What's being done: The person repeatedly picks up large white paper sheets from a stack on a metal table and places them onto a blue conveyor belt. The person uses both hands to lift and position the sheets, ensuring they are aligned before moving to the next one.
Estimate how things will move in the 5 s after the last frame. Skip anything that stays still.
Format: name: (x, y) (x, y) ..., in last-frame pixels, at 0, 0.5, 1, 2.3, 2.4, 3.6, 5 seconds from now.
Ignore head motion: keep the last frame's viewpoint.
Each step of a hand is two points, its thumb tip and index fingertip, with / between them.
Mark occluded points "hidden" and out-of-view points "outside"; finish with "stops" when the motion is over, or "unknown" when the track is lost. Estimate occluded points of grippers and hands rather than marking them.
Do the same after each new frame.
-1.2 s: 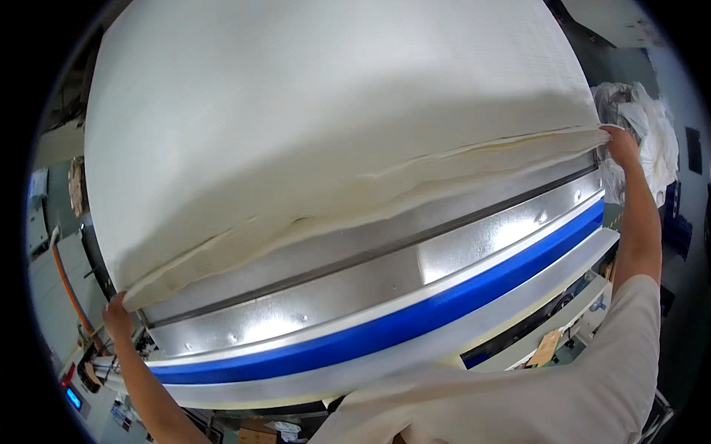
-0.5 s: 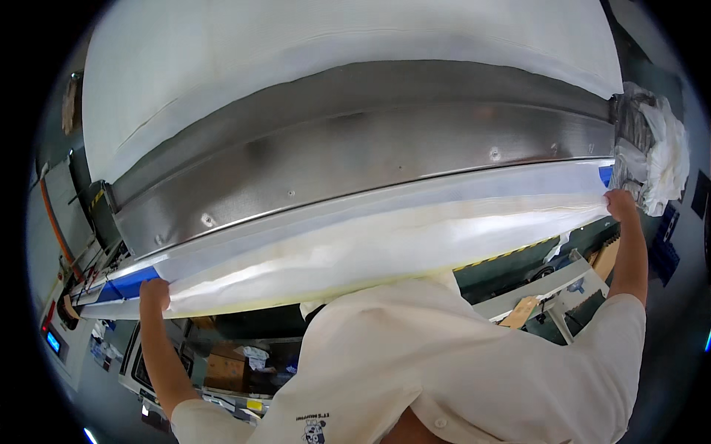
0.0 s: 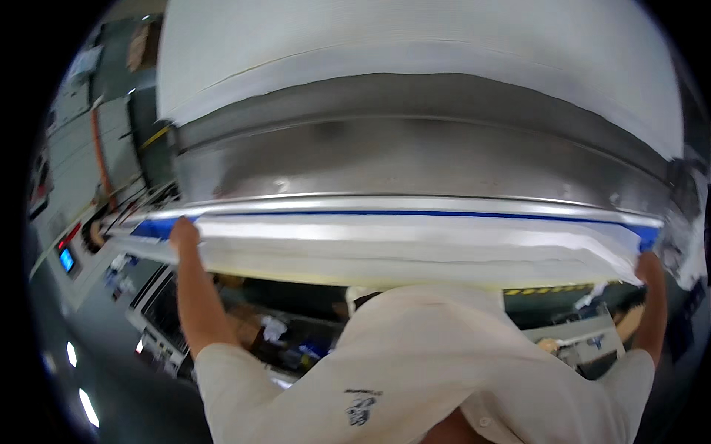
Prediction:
bundle of white paper sheets: (405, 242) (159, 230) (159, 230) (159, 230) (159, 230) hidden hidden
bundle of white paper sheets: (405, 58) (405, 58) (405, 58) (344, 74) (343, 74) (460, 99) (354, 74)
left hand: (190, 226)/(186, 221) (209, 188)/(204, 180) (226, 135)/(215, 127) (196, 114)/(182, 102) (196, 114)/(183, 103) (176, 122)/(178, 119) (197, 126)/(182, 113)
right hand: (641, 266)/(643, 262) (624, 249)/(625, 246) (431, 112)/(438, 110) (194, 79)/(199, 75) (193, 79)/(199, 76) (648, 120)/(646, 135) (224, 77)/(236, 71)

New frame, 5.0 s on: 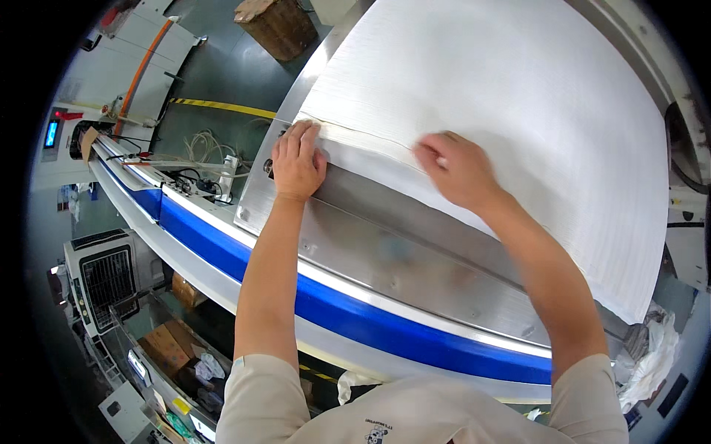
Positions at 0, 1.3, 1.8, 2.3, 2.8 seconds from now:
bundle of white paper sheets: (433, 186) (504, 235) (552, 261) (557, 274) (566, 297)
left hand: (316, 149)/(317, 124) (296, 155)/(316, 132) (279, 124)/(279, 124) (248, 133)/(250, 129) (209, 153)/(226, 144)
right hand: (426, 151)/(430, 151) (515, 224)/(518, 238) (626, 299)/(620, 308) (627, 323)/(628, 318) (640, 355)/(643, 347)

